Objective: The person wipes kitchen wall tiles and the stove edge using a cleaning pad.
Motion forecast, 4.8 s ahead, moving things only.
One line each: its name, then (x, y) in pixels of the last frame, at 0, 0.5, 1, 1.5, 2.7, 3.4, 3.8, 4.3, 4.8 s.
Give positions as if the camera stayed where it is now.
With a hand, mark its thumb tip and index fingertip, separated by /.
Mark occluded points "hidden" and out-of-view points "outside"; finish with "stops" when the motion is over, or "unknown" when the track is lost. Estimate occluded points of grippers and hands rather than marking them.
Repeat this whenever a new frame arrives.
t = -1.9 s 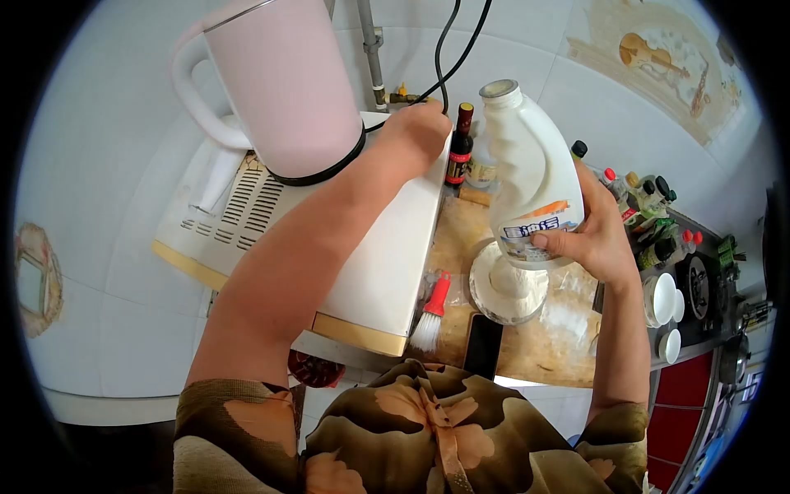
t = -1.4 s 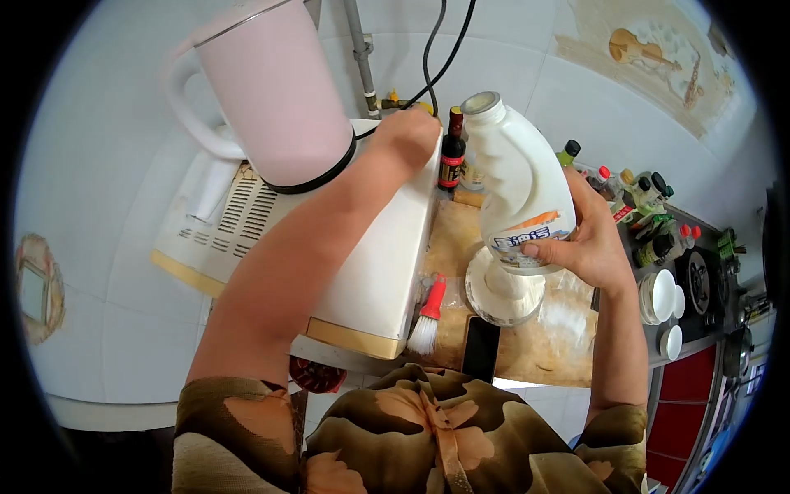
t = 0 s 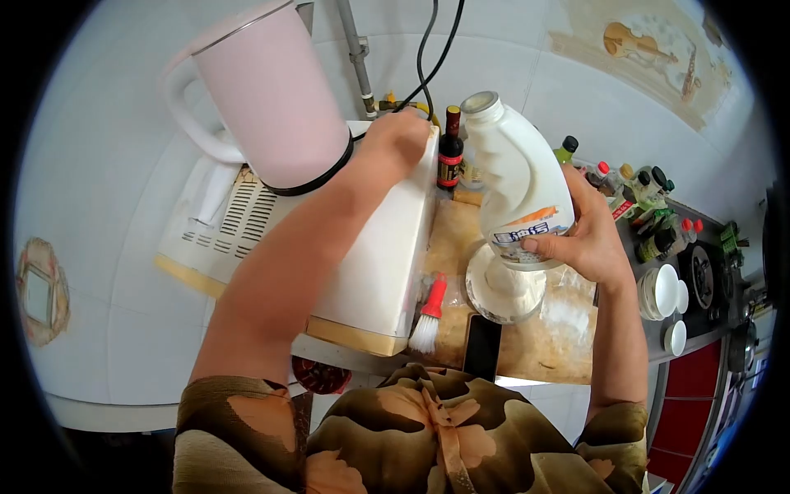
white plastic cleaner bottle: (520, 184) (517, 183) (517, 186) (530, 187) (518, 192) (518, 190) (511, 193) (522, 203) (528, 199)
crumpled white cleaning pad: hidden hidden hidden hidden hidden hidden (400, 134) (409, 126) (417, 119)
left hand: (411, 130)/(411, 135) (414, 133)/(416, 139) (412, 133)/(415, 139) (430, 135)/(426, 142) (418, 127)/(419, 133) (419, 139)/(415, 149) (395, 121)/(403, 117) (422, 132)/(429, 132) (402, 139)/(409, 139)
right hand: (527, 243)/(531, 177) (526, 243)/(529, 175) (525, 248)/(529, 183) (534, 245)/(538, 180) (524, 256)/(527, 188) (521, 249)/(528, 183) (517, 254)/(523, 185) (527, 264)/(534, 197) (535, 261)/(540, 195)

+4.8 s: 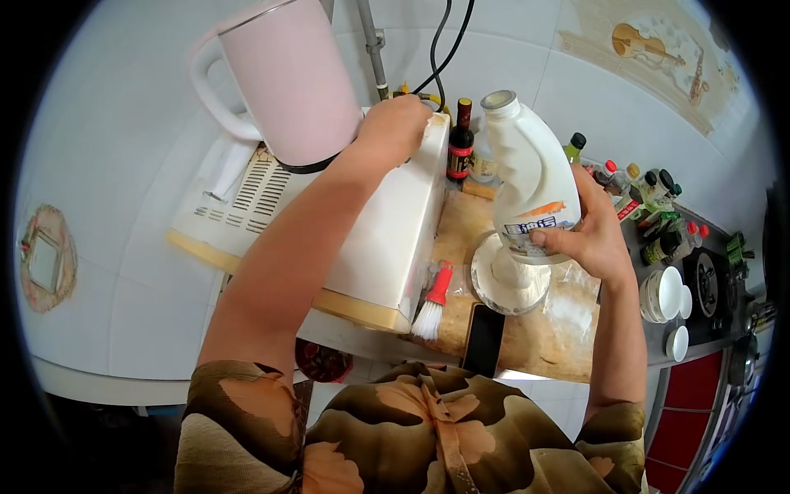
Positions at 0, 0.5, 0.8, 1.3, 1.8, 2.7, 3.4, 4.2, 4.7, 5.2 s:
white plastic cleaner bottle: (531, 179) (538, 185) (533, 188) (530, 194) (515, 201) (418, 422) (411, 465) (363, 447) (347, 434) (365, 441)
crumpled white cleaning pad: (428, 106) (388, 130) (399, 161) (395, 157) (364, 127) (243, 355) (328, 431) (304, 401) (294, 387) (304, 398)
left hand: (413, 125)/(420, 125) (388, 122)/(391, 123) (393, 151)/(396, 151) (388, 150)/(392, 147) (347, 134)/(355, 125) (237, 370)/(240, 350) (315, 441)/(329, 425) (286, 405)/(306, 394) (277, 384)/(292, 380) (286, 394)/(307, 389)
right hand: (536, 238)/(543, 177) (543, 246)/(550, 181) (539, 245)/(545, 182) (531, 255)/(536, 194) (513, 260)/(522, 191) (393, 451)/(432, 410) (402, 486)/(420, 466) (351, 467)/(372, 450) (338, 455)/(360, 440) (349, 457)/(374, 442)

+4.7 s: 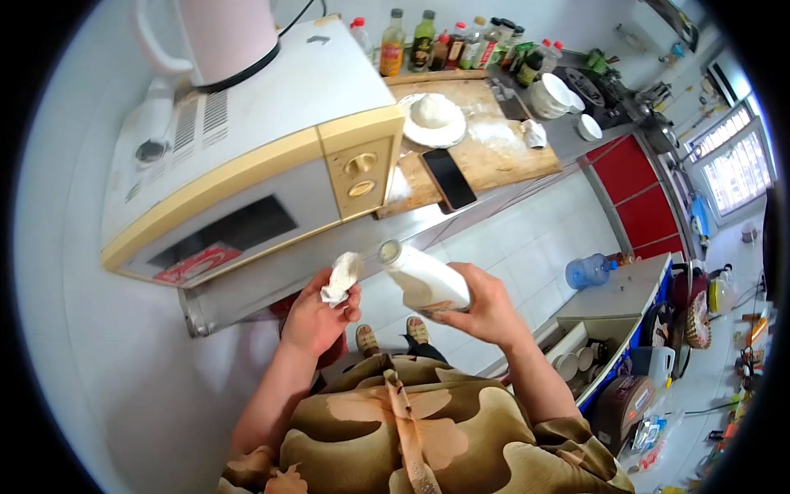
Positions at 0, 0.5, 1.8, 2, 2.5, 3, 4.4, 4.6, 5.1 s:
white plastic cleaner bottle: (427, 280) (445, 275) (521, 250) (555, 231) (553, 219) (541, 228) (658, 196) (663, 179) (671, 163)
crumpled white cleaning pad: (342, 277) (361, 275) (458, 226) (515, 205) (459, 214) (471, 203) (647, 169) (650, 156) (665, 138)
left hand: (322, 290)/(334, 270) (339, 290)/(355, 267) (448, 238)/(454, 221) (505, 216)/(505, 197) (457, 231)/(449, 210) (463, 218)/(465, 198) (646, 173)/(646, 166) (649, 158)/(649, 153) (666, 141)/(663, 138)
right hand: (437, 316)/(444, 271) (448, 310)/(454, 266) (519, 282)/(529, 242) (553, 261)/(560, 225) (557, 248)/(557, 213) (539, 257)/(547, 223) (656, 210)/(661, 197) (662, 190)/(666, 180) (672, 172)/(674, 165)

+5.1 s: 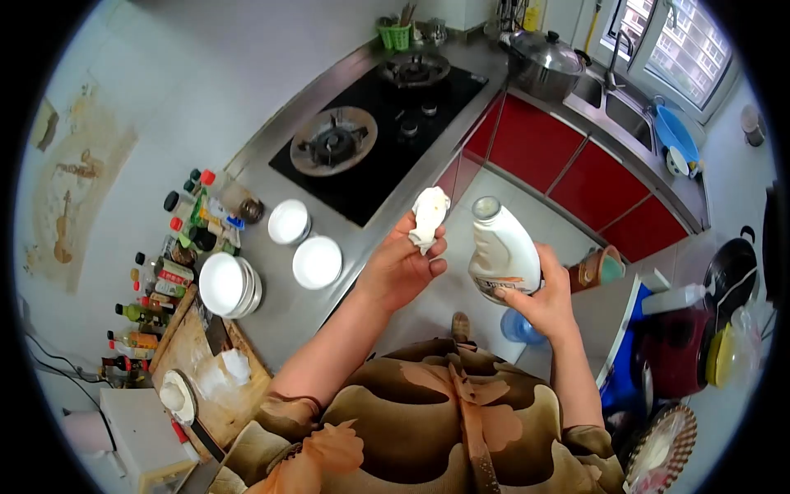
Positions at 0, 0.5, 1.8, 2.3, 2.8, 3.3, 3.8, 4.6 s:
white plastic cleaner bottle: (504, 251) (512, 136) (456, 40) (436, 13) (405, 15) (395, 22) (396, 29) (395, 34)
crumpled white cleaning pad: (428, 216) (456, 118) (413, 36) (394, 40) (376, 48) (370, 46) stops
left hand: (421, 240)/(433, 209) (451, 125)/(453, 113) (414, 37)/(410, 38) (396, 41)/(390, 42) (379, 47)/(373, 50) (372, 45)/(367, 49) stops
right hand: (502, 291)/(519, 247) (519, 163)/(523, 132) (464, 50)/(460, 37) (444, 23)/(439, 11) (415, 21)/(410, 12) (405, 26)/(400, 19) (405, 33)/(400, 24) (403, 37)/(398, 28)

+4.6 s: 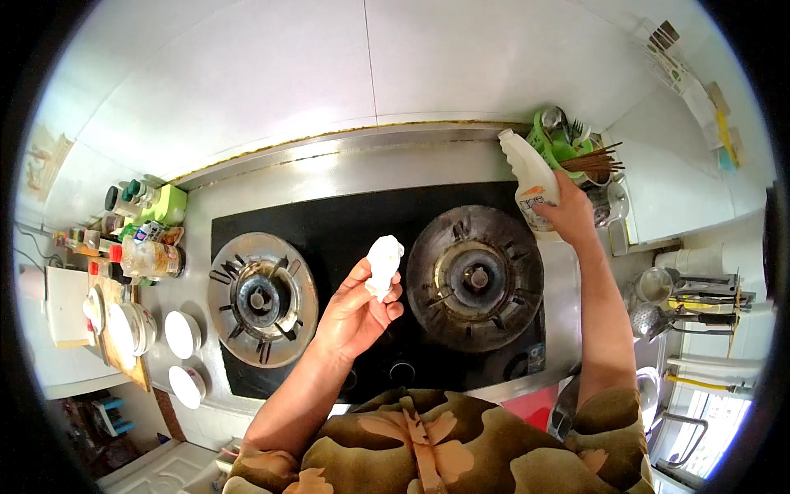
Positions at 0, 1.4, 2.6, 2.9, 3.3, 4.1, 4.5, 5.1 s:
white plastic cleaner bottle: (535, 180) (531, 182) (622, 280) (630, 275) (631, 266) stops
crumpled white cleaning pad: (384, 264) (382, 264) (454, 271) (471, 270) (470, 271) (443, 274) (493, 170) (482, 165)
left hand: (373, 283)/(379, 255) (370, 284)/(381, 250) (439, 296)/(453, 260) (456, 296)/(470, 259) (453, 292)/(464, 262) (439, 289)/(440, 278) (356, 299)/(351, 268) (287, 364)/(287, 355)
right hand: (537, 206)/(552, 174) (536, 207)/(549, 180) (604, 283)/(622, 287) (618, 274)/(631, 283) (612, 278)/(624, 286) (448, 291)/(452, 275) (501, 174)/(503, 168) (488, 166)/(491, 161)

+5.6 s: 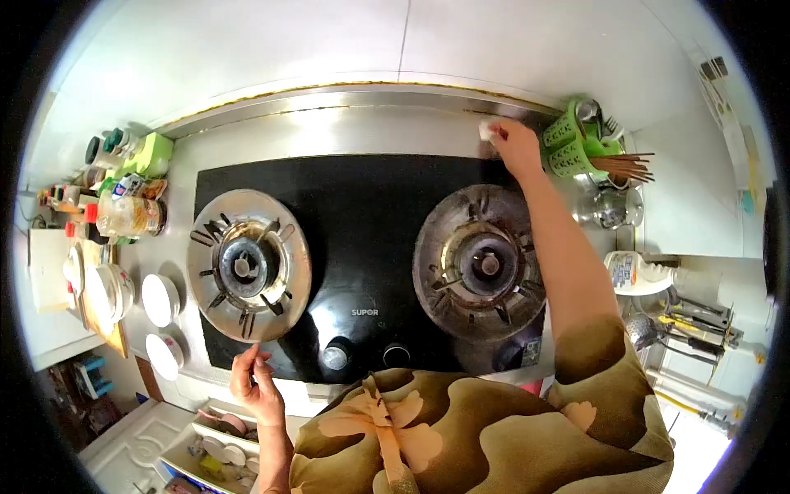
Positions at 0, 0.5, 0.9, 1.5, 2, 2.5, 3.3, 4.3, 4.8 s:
crumpled white cleaning pad: (486, 130) (484, 117) (443, 115) (472, 132) (668, 261) outside outside outside hidden
left hand: (258, 357)/(261, 347) (253, 354)/(255, 343) (254, 349)/(256, 338) (247, 350)/(247, 341) (337, 380)/(339, 363) (474, 493)/(490, 479) unknown
right hand: (496, 136)/(496, 128) (491, 117)/(493, 110) (454, 122)/(449, 115) (482, 135)/(476, 127) (672, 289)/(657, 237) outside outside outside unknown

